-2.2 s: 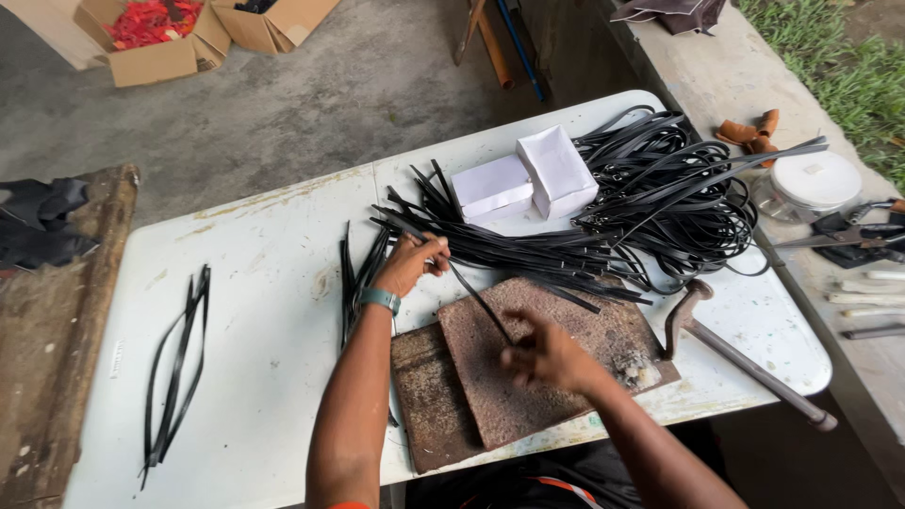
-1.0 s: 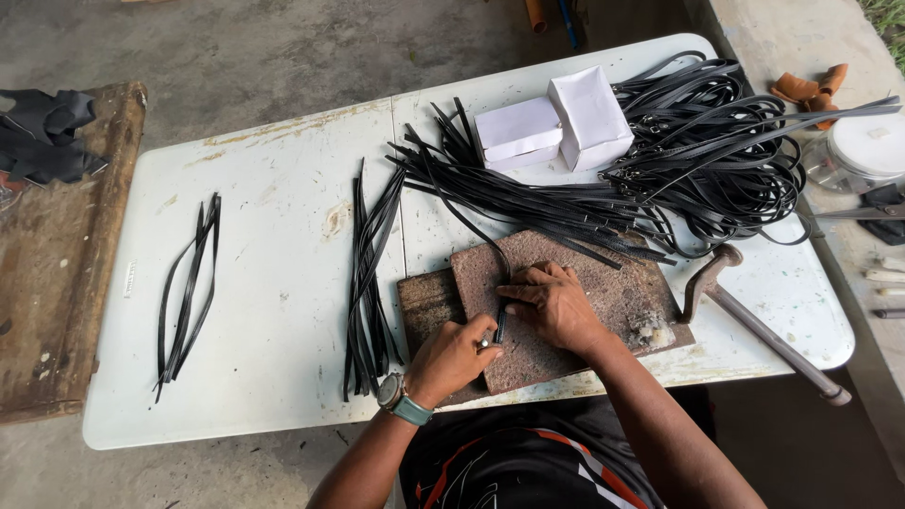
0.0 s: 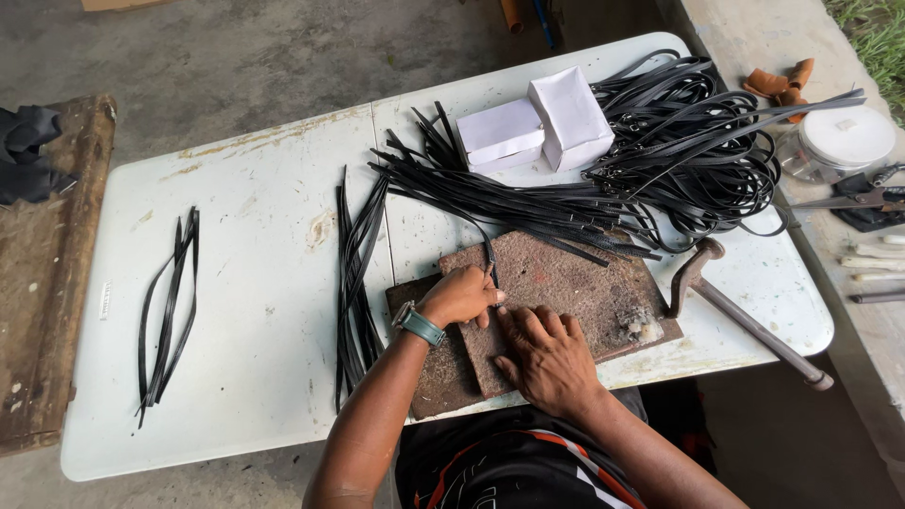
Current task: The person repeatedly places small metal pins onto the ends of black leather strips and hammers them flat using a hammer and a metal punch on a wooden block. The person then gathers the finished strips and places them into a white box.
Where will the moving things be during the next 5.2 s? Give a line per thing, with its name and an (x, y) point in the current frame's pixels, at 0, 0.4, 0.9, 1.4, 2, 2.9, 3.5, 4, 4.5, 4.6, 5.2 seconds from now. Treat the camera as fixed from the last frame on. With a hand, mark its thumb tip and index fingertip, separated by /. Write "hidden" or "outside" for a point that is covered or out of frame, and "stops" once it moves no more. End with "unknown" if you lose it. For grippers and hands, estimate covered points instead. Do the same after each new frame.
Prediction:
metal hammer: (741, 317) (741, 317) (741, 317) (741, 317) (741, 317) (741, 317) (763, 307) (583, 278) (583, 275) (651, 264) (737, 328)
small metal punch: (489, 271) (487, 257) (482, 261) (476, 274) (483, 269) (487, 270) (502, 289) (503, 290) (506, 284) (496, 283) (425, 247)
black leather strip: (479, 230) (480, 228) (481, 227) (480, 230) (477, 228) (478, 231) (490, 228) (488, 233) (493, 228) (484, 235) (447, 224)
left hand: (501, 295)/(487, 310) (503, 278)/(484, 283) (500, 280)/(482, 284) (492, 284)/(487, 278) (500, 281)/(493, 276) (498, 286)/(493, 279) (508, 290)/(505, 290) (499, 299)/(499, 299) (502, 293)/(504, 286) (493, 291)/(497, 293) (423, 250)/(430, 246)
right hand: (496, 360)/(502, 306) (497, 357)/(504, 304) (495, 355)/(507, 302) (496, 355)/(504, 305) (519, 367)/(512, 322) (640, 350)/(637, 313) (732, 322)/(757, 322) (589, 289)/(581, 266) (599, 277)/(586, 252) (641, 272)/(641, 247) (718, 331)/(733, 314)

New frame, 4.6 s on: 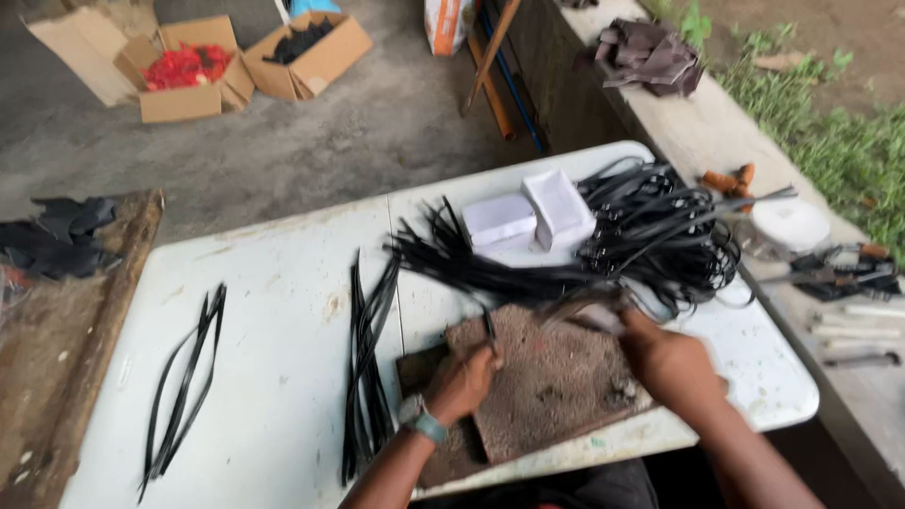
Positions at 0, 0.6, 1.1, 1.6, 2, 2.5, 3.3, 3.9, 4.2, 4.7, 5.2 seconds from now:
metal hammer: (629, 325) (719, 385) (710, 386) stops
small metal punch: (493, 351) (427, 318) (354, 431) (313, 417) (473, 401) (484, 359) (509, 386) (483, 351) (464, 342) (477, 346) (484, 358)
black leather strip: (481, 305) (447, 295) (407, 325) (398, 330) stops
black leather strip: hidden hidden hidden (498, 323) (426, 324) (487, 310) stops
left hand: (491, 359)/(495, 361) (425, 320)/(432, 316) (363, 431)/(363, 436) (333, 419)/(334, 425) (477, 393)/(476, 389) (491, 381)/(491, 384) (497, 388)/(494, 397) (496, 369)/(491, 375) (472, 356)/(467, 354) (494, 358)/(486, 354) (502, 369)/(494, 365)
right hand: (624, 334)/(622, 312) (706, 391)/(717, 374) (618, 355)/(617, 332) (575, 351)/(574, 348) (499, 405)/(494, 388) (509, 369)/(508, 369) (510, 383)/(505, 377) (509, 429)/(503, 383) (510, 427)/(502, 382) (509, 423)/(503, 381) (585, 422)/(570, 384)

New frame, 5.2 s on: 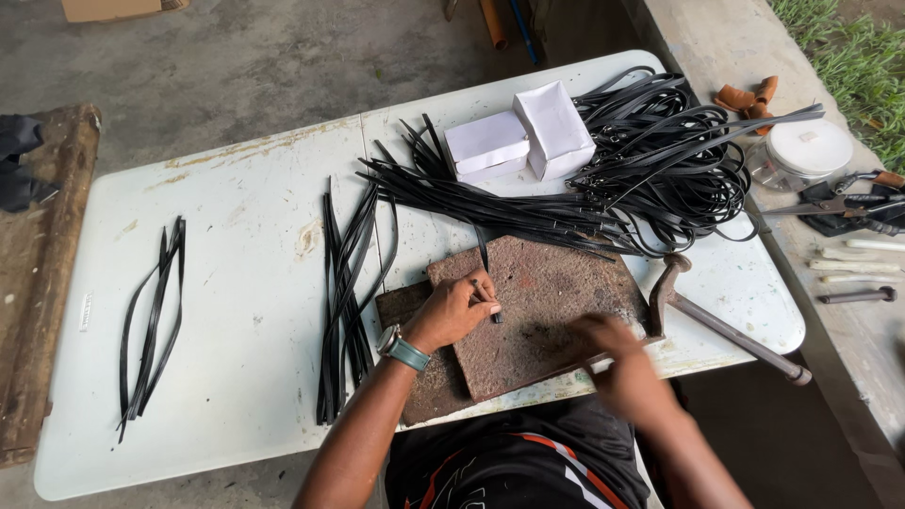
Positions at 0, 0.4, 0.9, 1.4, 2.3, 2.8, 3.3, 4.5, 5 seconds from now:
metal hammer: (718, 327) (718, 327) (718, 327) (718, 327) (583, 298) (598, 283) (755, 329) (725, 332) (710, 338)
small metal punch: (481, 293) (487, 286) (483, 286) (493, 294) (500, 310) (502, 308) (433, 272) (335, 373) (316, 361)
black leather strip: (482, 246) (484, 247) (484, 246) (482, 247) (485, 249) (485, 252) (438, 239) (390, 260) (380, 267)
left hand: (499, 305)/(491, 300) (500, 305)/(493, 299) (497, 300)/(490, 295) (502, 309)/(496, 306) (496, 318)/(494, 324) (494, 315)/(499, 314) (433, 274)/(439, 272) (353, 374)/(347, 368) (332, 361)/(331, 362)
right hand: (582, 359)/(570, 321) (686, 337)/(702, 303) (506, 360)/(500, 317) (689, 322)/(707, 296) (599, 314)/(598, 304) (608, 306)/(605, 290) (739, 335)/(757, 317) (704, 338)/(711, 309) (684, 337)/(701, 299)

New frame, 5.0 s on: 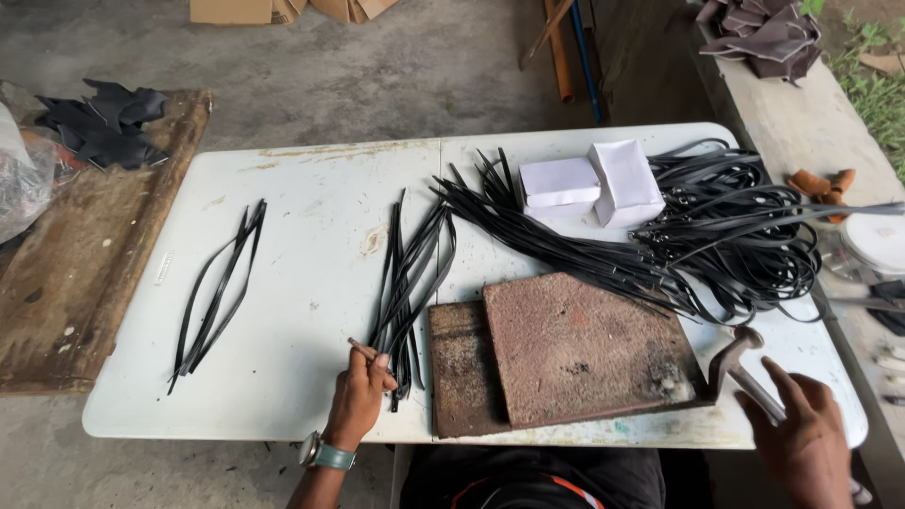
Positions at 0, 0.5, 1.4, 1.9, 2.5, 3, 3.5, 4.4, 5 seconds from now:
small metal punch: (368, 352) (352, 291) (370, 258) (403, 267) (490, 334) (513, 330) (515, 302) (509, 300) (521, 305)
black leather strip: hidden hidden hidden (567, 272) (536, 278) (575, 262) (567, 275) stops
small bundle of black strips: (402, 297) (410, 286) (461, 253) stops
large bundle of black strips: (554, 246) (554, 246) (564, 235) (578, 239) stops
left hand: (384, 355)/(379, 356) (361, 283)/(363, 279) (382, 251)/(382, 252) (419, 270)/(420, 273) (502, 334)/(503, 336) (530, 336)/(525, 348) (529, 322)/(518, 334) (527, 310)/(521, 307) (537, 319)/(527, 317)
right hand: (744, 394)/(767, 358) (412, 290)/(425, 256) (562, 276)/(560, 253) (564, 375)/(560, 325) (555, 361)/(547, 339) (586, 345)/(584, 320) (540, 376)/(537, 335) (540, 379)/(537, 334) (685, 378)/(694, 346)

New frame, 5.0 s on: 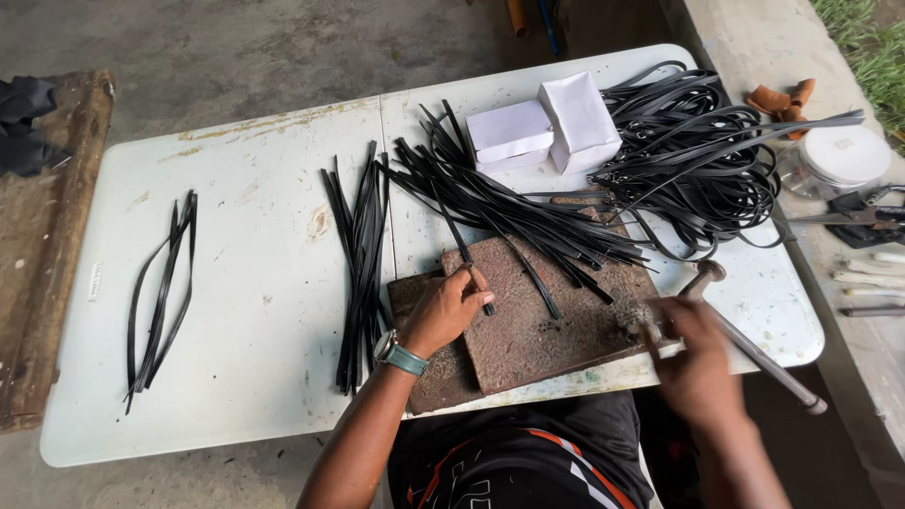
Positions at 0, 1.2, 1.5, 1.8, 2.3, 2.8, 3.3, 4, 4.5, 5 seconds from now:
metal hammer: (740, 341) (797, 261) (634, 282) (691, 320) (695, 336) stops
small metal punch: (472, 280) (493, 306) (479, 304) (387, 297) (360, 309) (321, 324) (391, 318) (459, 287) (462, 278) (483, 309)
black leather strip: (455, 233) (452, 252) (443, 253) (427, 251) (410, 232) (414, 220) stops
black leather strip: (509, 245) (509, 245) (509, 245) (509, 245) (509, 245) (462, 238) (470, 224) (443, 233) (463, 234) (461, 236)
left hand: (490, 293)/(480, 292) (500, 314)/(487, 320) (486, 309)/(482, 305) (403, 299)/(398, 296) (376, 314)/(366, 316) (337, 319)/(331, 324) (409, 317)/(408, 315) (478, 301)/(465, 317) (483, 289)/(482, 292) (496, 326)/(492, 333)
right hand: (641, 337)/(649, 304) (862, 236)/(830, 246) (615, 301)/(626, 279) (671, 320)/(672, 292) (632, 323)/(618, 299) (528, 305)/(526, 297) (524, 304)/(521, 298) (514, 334)/(503, 313) (516, 341)/(508, 319) (493, 321)/(498, 291)

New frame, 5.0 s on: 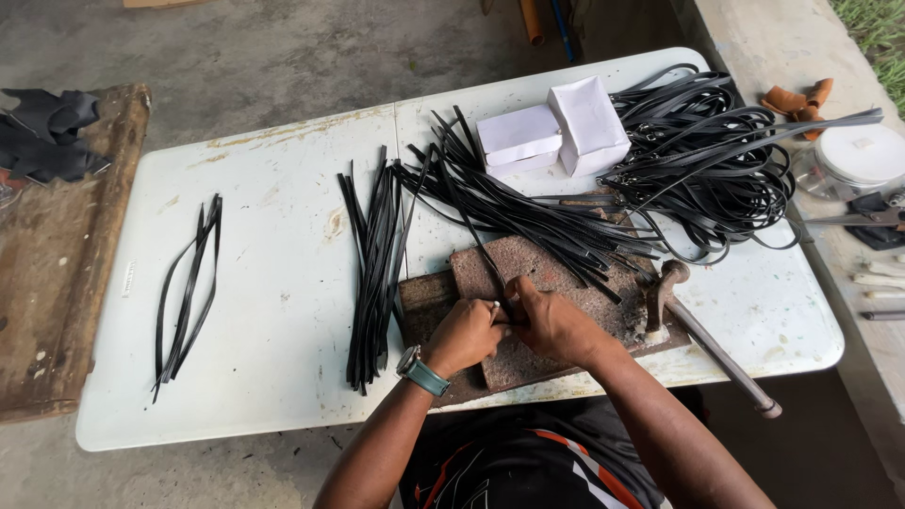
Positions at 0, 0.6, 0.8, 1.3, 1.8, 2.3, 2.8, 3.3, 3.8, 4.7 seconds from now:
metal hammer: (706, 341) (706, 341) (706, 341) (706, 341) (706, 341) (706, 341) (710, 336) outside (721, 291) (756, 367)
small metal punch: (496, 310) (503, 284) (497, 278) (483, 279) (490, 281) (502, 295) (514, 293) (519, 303) (460, 283) (333, 359)
black leather strip: (474, 236) (479, 232) (478, 228) (478, 229) (478, 229) (476, 231) (475, 226) (472, 230) (462, 235) (400, 259)
large bundle of black strips: (525, 213) (525, 213) (525, 213) (525, 213) (525, 213) (525, 213) (525, 213) (525, 213) (525, 213) (513, 228)
left hand: (509, 327)/(505, 334) (510, 307)/(507, 316) (504, 302)/(498, 313) (508, 286)/(500, 286) (513, 291)/(505, 289) (520, 306)/(516, 304) (523, 306)/(515, 308) (526, 313)/(517, 313) (479, 295)/(483, 297) (355, 360)/(352, 364)
right hand: (506, 321)/(511, 292) (512, 368)/(518, 319) (511, 365)/(517, 312) (514, 365)/(523, 310) (512, 365)/(521, 311) (573, 364)/(566, 330) (689, 337)/(703, 314) (784, 294)/(801, 263) (723, 315)/(728, 287) (491, 249)/(543, 194)

